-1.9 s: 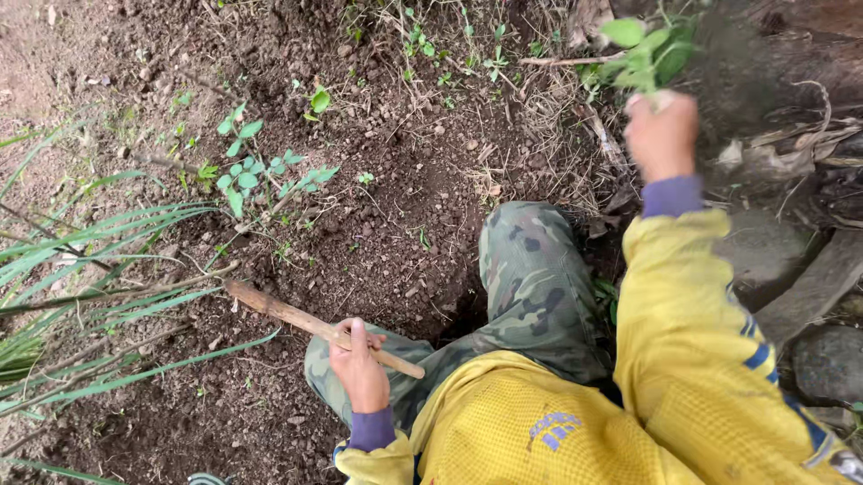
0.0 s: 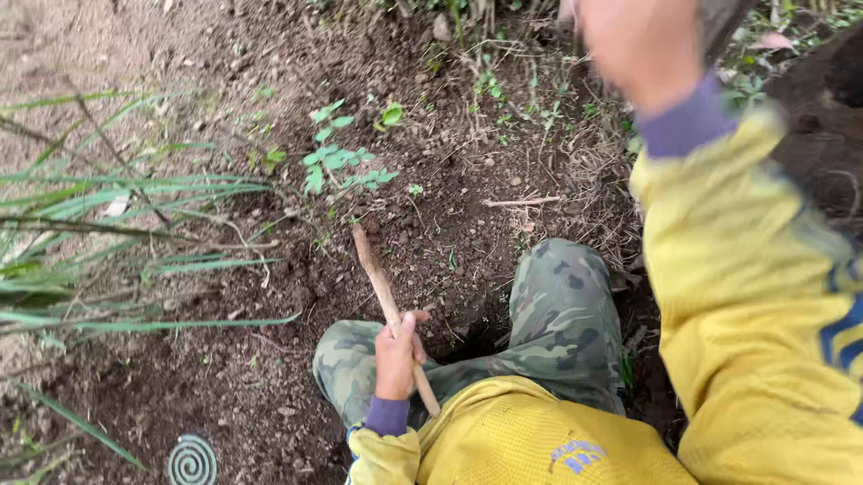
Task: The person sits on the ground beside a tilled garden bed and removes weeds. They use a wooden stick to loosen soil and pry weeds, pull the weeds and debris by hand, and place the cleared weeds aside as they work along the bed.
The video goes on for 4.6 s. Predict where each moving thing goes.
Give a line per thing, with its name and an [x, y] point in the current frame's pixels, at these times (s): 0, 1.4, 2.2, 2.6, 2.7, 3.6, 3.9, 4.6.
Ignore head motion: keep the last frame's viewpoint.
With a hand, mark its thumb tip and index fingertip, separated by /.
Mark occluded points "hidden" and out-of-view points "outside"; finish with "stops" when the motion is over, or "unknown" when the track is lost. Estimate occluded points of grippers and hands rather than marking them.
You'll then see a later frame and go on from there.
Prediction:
wooden digging stick: [394, 318] [481, 250] [463, 255] [524, 197] [523, 196] [424, 271] [425, 263] [573, 229]
left hand: [409, 314]/[424, 316] [485, 296]/[490, 292] [458, 280]/[460, 268] [395, 295]/[389, 289] [380, 298]/[373, 292] [390, 283]/[349, 258] [382, 249]/[334, 232] [341, 190]/[326, 179]
right hand: [548, 56]/[545, 40] [516, 313]/[522, 284] [505, 309]/[496, 293] [549, 241]/[549, 219] [545, 234]/[546, 211] [444, 285]/[438, 278] [455, 281]/[449, 266] [612, 305]/[613, 278]

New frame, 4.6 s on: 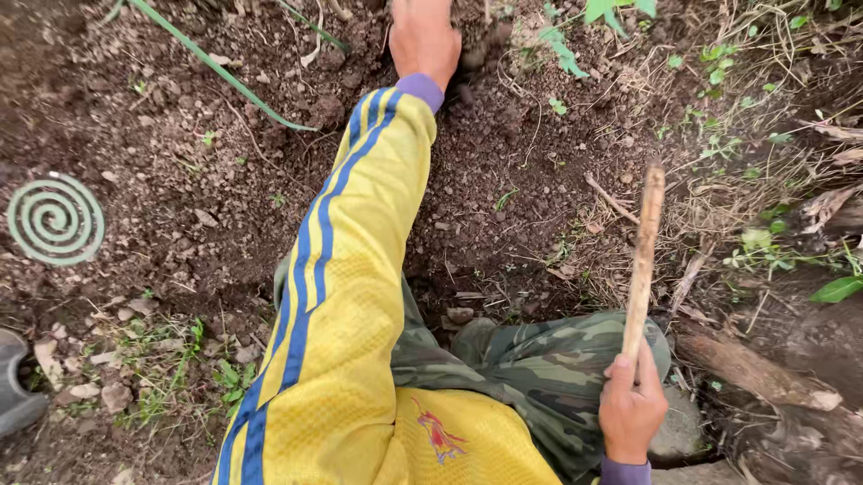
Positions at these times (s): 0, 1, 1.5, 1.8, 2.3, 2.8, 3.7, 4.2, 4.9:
wooden digging stick: [643, 269] [650, 270] [651, 277] [639, 275] [639, 264] [637, 264] [624, 256] [605, 215] [632, 204]
left hand: [446, 24]/outside [479, 69]/[474, 27] [503, 102]/[499, 78] [531, 124]/[537, 117] [441, 86]/[445, 55] [449, 50]/[469, 27] [448, 41]/[435, 36] outside outside
right hand: [622, 356]/[636, 334] [618, 358]/[638, 340] [618, 365]/[637, 348] [614, 359]/[632, 345] [612, 350]/[627, 337] [609, 347]/[626, 336] [603, 335]/[622, 324] [598, 273]/[618, 257] [644, 254]/[662, 235]

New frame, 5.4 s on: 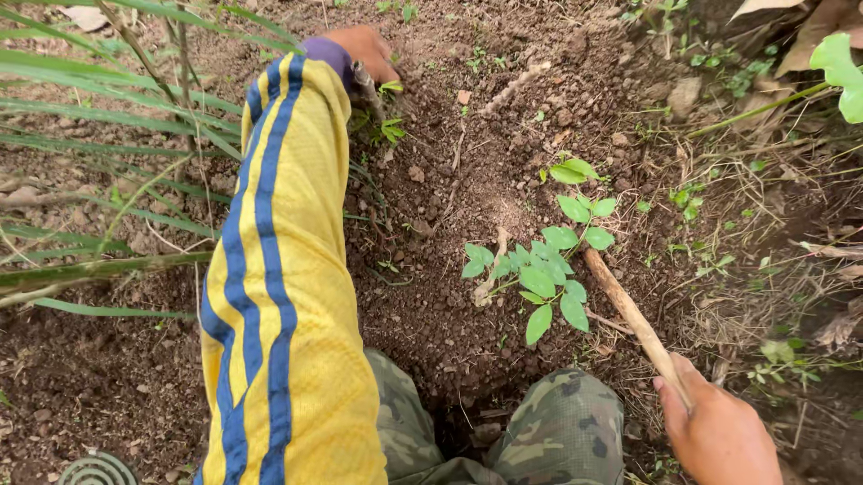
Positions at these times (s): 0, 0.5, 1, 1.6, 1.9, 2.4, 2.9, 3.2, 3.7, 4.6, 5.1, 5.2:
wooden digging stick: [636, 323] [639, 310] [619, 261] [593, 274] [590, 273] [590, 279] [593, 281] [597, 284] [595, 301] [590, 303] stops
left hand: [402, 90]/[392, 60] [288, 18]/[280, 21] [403, 184]/[401, 184] [377, 235]/[380, 234] [392, 268]/[381, 271] [401, 288]/[400, 269] [304, 317]/[303, 323] [313, 309]/[320, 304] [310, 259]/[287, 258] [376, 210]/[364, 210] [242, 469]/[216, 455] [256, 415]/[236, 404]
right hand: [661, 384]/[673, 355] [658, 363]/[673, 336] [643, 306]/[651, 292] [597, 319]/[604, 302] [593, 322]/[598, 306] [593, 331]/[598, 310] [591, 323]/[597, 310] [600, 334]/[609, 327] [597, 347]/[604, 331] [591, 354]/[601, 333] [587, 357]/[596, 335] [584, 358]/[594, 338]

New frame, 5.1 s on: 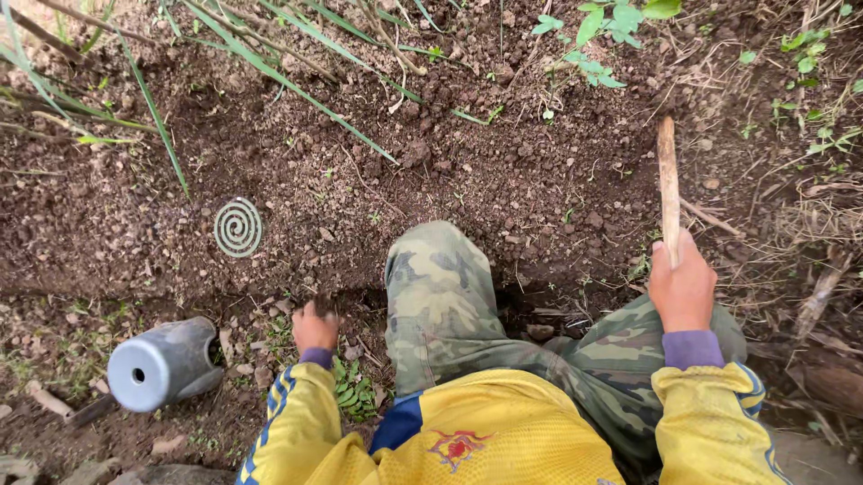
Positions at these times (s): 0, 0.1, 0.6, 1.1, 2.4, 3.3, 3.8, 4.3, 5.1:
small bunch of thin twigs and weeds: hidden hidden [534, 75] [534, 75] [534, 75] [534, 75] [534, 75] [534, 75] [508, 59]
left hand: [327, 308]/[310, 294] [345, 256]/[332, 247] [505, 105]/[496, 102] [559, 111]/[539, 91] [553, 90]/[552, 79] [509, 132]/[501, 122] [553, 137]/[548, 130] [521, 94]/[518, 82] [486, 80]/[474, 67]

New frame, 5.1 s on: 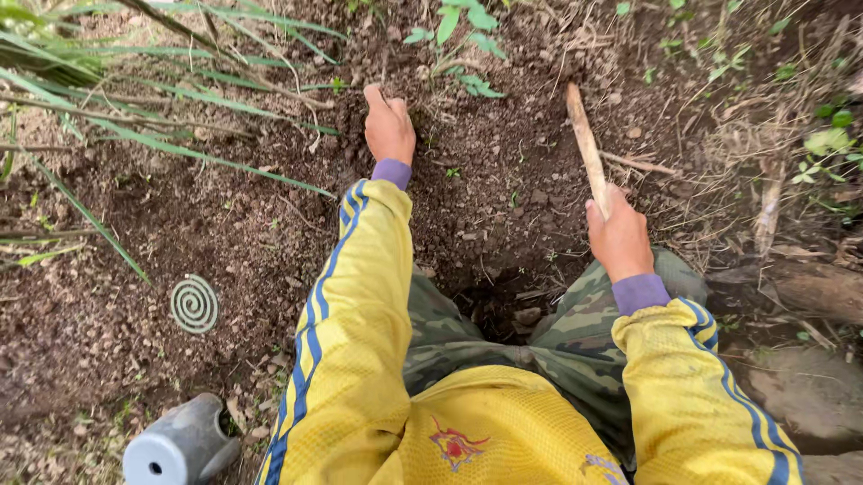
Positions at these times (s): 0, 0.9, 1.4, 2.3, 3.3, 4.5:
small bunch of thin twigs and weeds: [384, 74] [406, 150] [382, 138] [516, 178] [539, 149] [435, 188]
left hand: [394, 92]/[379, 84] [426, 150]/[421, 145] [420, 137]/[416, 143] [538, 183]/[516, 185] [538, 150]/[529, 145] [465, 186]/[449, 191]

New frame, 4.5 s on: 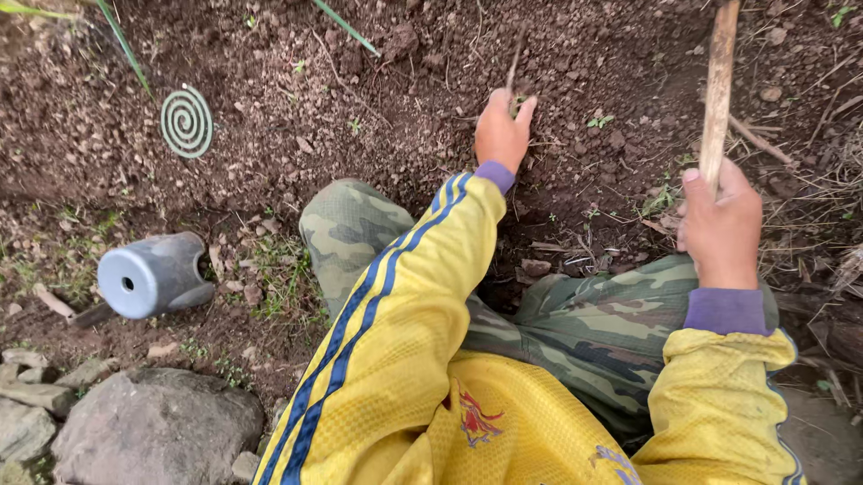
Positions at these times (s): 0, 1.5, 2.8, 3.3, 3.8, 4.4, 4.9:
wooden digging stick: [717, 97] [719, 100] [729, 117] [735, 106] [742, 166] [760, 171] [752, 174]
small bunch of thin twigs and weeds: [512, 74] [525, 145] [409, 103] [305, 54] [355, 241] [357, 141] [327, 127]
left hand: [534, 100]/[513, 101] [540, 171]/[538, 178] [402, 121]/[396, 125] [307, 50]/[303, 52] [362, 237]/[370, 254] [366, 155]/[357, 151] [340, 128]/[351, 143]
right hand: [690, 170]/[692, 161] [694, 185]/[694, 182] [705, 181]/[706, 175] [709, 181]/[710, 176] [724, 188]/[722, 194] [747, 181]/[744, 204] [734, 184]/[735, 200]

